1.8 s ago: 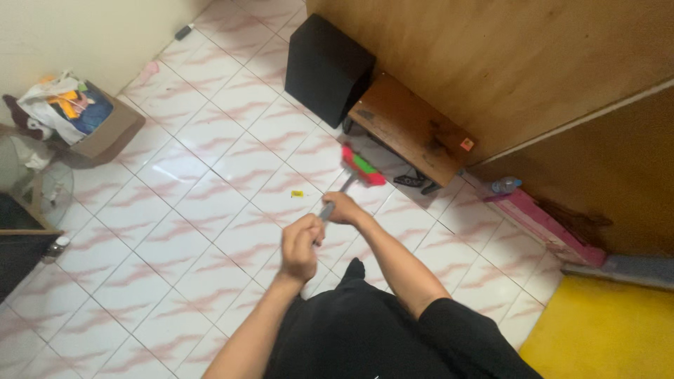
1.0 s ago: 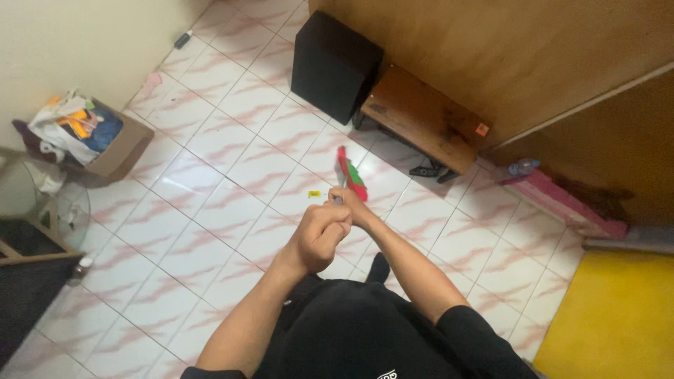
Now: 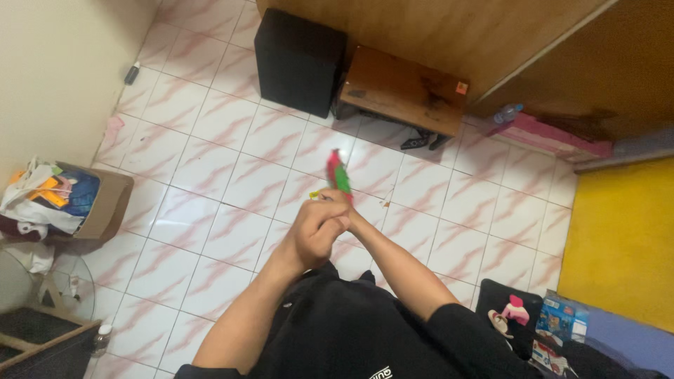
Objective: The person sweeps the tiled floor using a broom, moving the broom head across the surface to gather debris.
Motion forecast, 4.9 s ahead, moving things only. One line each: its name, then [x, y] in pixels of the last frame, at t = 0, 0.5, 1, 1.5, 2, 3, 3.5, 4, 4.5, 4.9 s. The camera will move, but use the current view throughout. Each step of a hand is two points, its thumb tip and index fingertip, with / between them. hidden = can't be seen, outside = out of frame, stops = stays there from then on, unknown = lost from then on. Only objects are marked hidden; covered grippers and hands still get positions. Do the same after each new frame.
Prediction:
red and green broom with grey handle: [339, 176] [487, 233] [501, 214] [626, 242] [662, 200] outside outside outside outside outside
left hand: [344, 221]/[335, 226] [424, 233]/[414, 241] [600, 293]/[577, 291] [631, 264]/[621, 272] outside outside outside outside outside outside
right hand: [319, 204]/[328, 206] [415, 231]/[417, 231] [438, 238]/[443, 237] [524, 236]/[531, 242] [558, 218]/[559, 218] [671, 164]/[672, 172] outside [643, 187]/[646, 187] [615, 180]/[619, 180] [642, 188]/[649, 183]

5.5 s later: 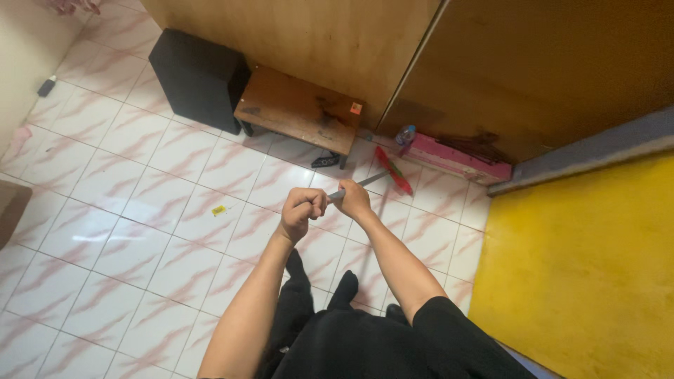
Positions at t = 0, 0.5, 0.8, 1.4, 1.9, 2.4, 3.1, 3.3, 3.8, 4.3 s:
red and green broom with grey handle: [391, 172] [358, 134] [358, 134] [360, 150] [370, 150] [373, 157] [418, 191] [414, 200] [302, 282] [293, 293]
left hand: [315, 211]/[310, 214] [280, 204]/[274, 203] [290, 193]/[285, 195] [315, 212]/[305, 212] [321, 216]/[316, 222] [345, 250]/[341, 255] [390, 288]/[386, 291] [389, 282]/[385, 287] outside outside
right hand: [333, 197]/[343, 193] [316, 182]/[321, 177] [319, 183]/[324, 178] [327, 190]/[333, 188] [333, 199]/[338, 194] [348, 215]/[352, 211] [385, 240]/[390, 238] [384, 247]/[388, 242] [287, 330]/[294, 321] [254, 322]/[263, 316]

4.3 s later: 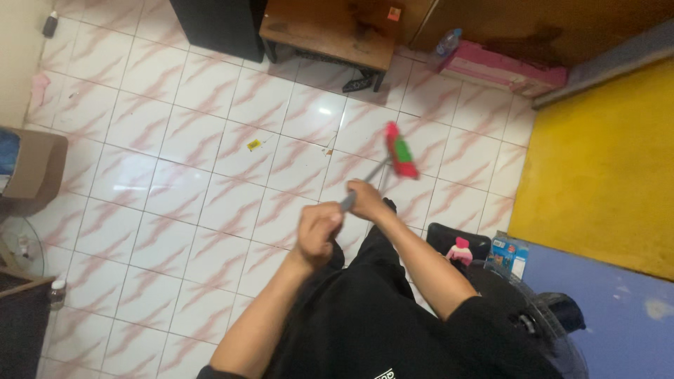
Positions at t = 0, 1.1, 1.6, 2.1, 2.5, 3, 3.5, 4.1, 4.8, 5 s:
red and green broom with grey handle: [398, 153] [286, 170] [367, 163] [287, 166] [432, 146] [347, 157] [557, 198] [518, 208] [534, 207] [469, 192]
left hand: [340, 220]/[330, 227] [229, 242]/[227, 254] [252, 209]/[249, 214] [212, 275]/[206, 277] [349, 173]/[355, 175] [351, 222]/[335, 238] [469, 196]/[471, 213] [607, 275]/[581, 290] [491, 208]/[493, 224] [489, 214]/[472, 233]
right hand: [344, 202]/[352, 196] [258, 213]/[264, 207] [316, 191]/[317, 183] [264, 208]/[266, 205] [378, 168]/[383, 163] [316, 200]/[323, 189] [462, 201]/[467, 198] [451, 235]/[456, 229] [460, 203]/[456, 199] [406, 205]/[405, 197]

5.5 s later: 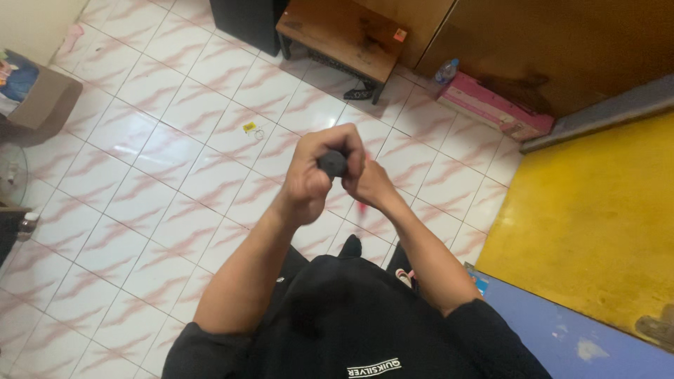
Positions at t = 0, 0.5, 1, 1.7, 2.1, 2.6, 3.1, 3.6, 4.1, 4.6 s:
red and green broom with grey handle: [356, 184] [345, 177] [392, 181] [373, 195] [382, 240] [337, 272] [265, 209] [308, 167] [206, 152] [278, 202]
left hand: [351, 155]/[347, 173] [288, 171]/[284, 192] [267, 178]/[259, 195] [274, 219]/[255, 231] [313, 249]/[292, 257] [233, 292]/[221, 301] [208, 257]/[198, 266] [196, 180]/[196, 195] [13, 158]/[30, 175] [183, 227]/[188, 225]
right hand: [349, 178]/[349, 168] [304, 190]/[310, 189] [327, 198]/[333, 197] [313, 213]/[317, 211] [324, 240]/[330, 237] [295, 262]/[297, 258] [244, 225]/[253, 225] [278, 188]/[281, 186] [198, 183]/[203, 179] [244, 216]/[258, 215]

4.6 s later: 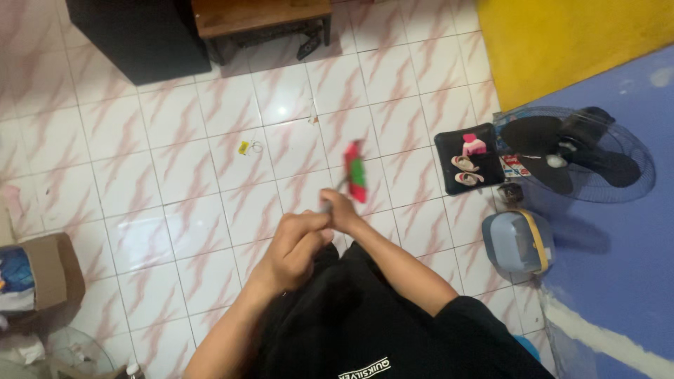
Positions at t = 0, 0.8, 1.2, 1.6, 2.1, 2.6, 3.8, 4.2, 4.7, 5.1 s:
red and green broom with grey handle: [355, 174] [466, 179] [513, 203] [532, 219] [509, 197] [453, 165] [524, 189] [459, 182] [535, 246] [410, 222]
left hand: [328, 237]/[325, 236] [424, 224]/[418, 240] [509, 298]/[481, 293] [499, 238]/[497, 247] [479, 239]/[461, 245] [413, 165]/[405, 180] [473, 217]/[469, 227] [517, 265]/[504, 265] [480, 256]/[466, 268] [409, 272]/[397, 281]
right hand: [317, 215]/[327, 205] [396, 208]/[399, 205] [426, 245]/[434, 237] [453, 224]/[460, 224] [422, 209]/[426, 208] [388, 183]/[387, 183] [441, 217]/[445, 213] [396, 225]/[404, 217] [451, 256]/[453, 251] [356, 243]/[360, 247]

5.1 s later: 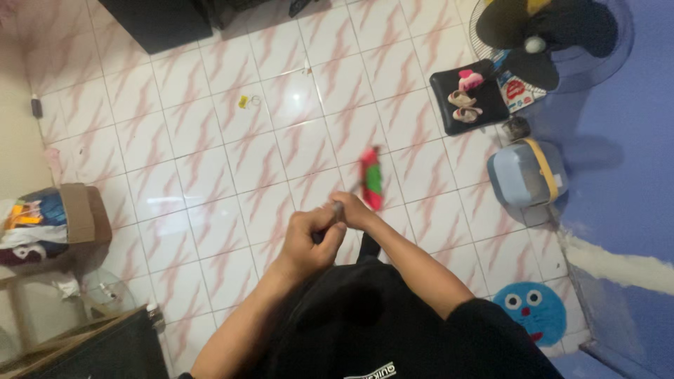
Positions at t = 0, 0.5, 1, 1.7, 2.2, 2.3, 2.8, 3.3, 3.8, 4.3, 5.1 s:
red and green broom with grey handle: [370, 179] [377, 191] [344, 173] [514, 250] [451, 215] [496, 231] [670, 269] outside outside outside [624, 291]
left hand: [340, 225]/[329, 234] [273, 233]/[262, 244] [310, 270]/[294, 272] [447, 263]/[440, 274] [490, 331]/[474, 331] [500, 329]/[483, 328] [602, 305]/[591, 312] outside outside outside outside
right hand: [331, 206]/[335, 209] [328, 214]/[341, 220] [303, 211]/[315, 216] [435, 250]/[438, 248] [388, 242]/[395, 238] [413, 246]/[416, 243] [548, 260]/[557, 262] [581, 272]/[588, 279] [616, 289]/[625, 289] [566, 301]/[572, 297] [521, 296]/[528, 294]

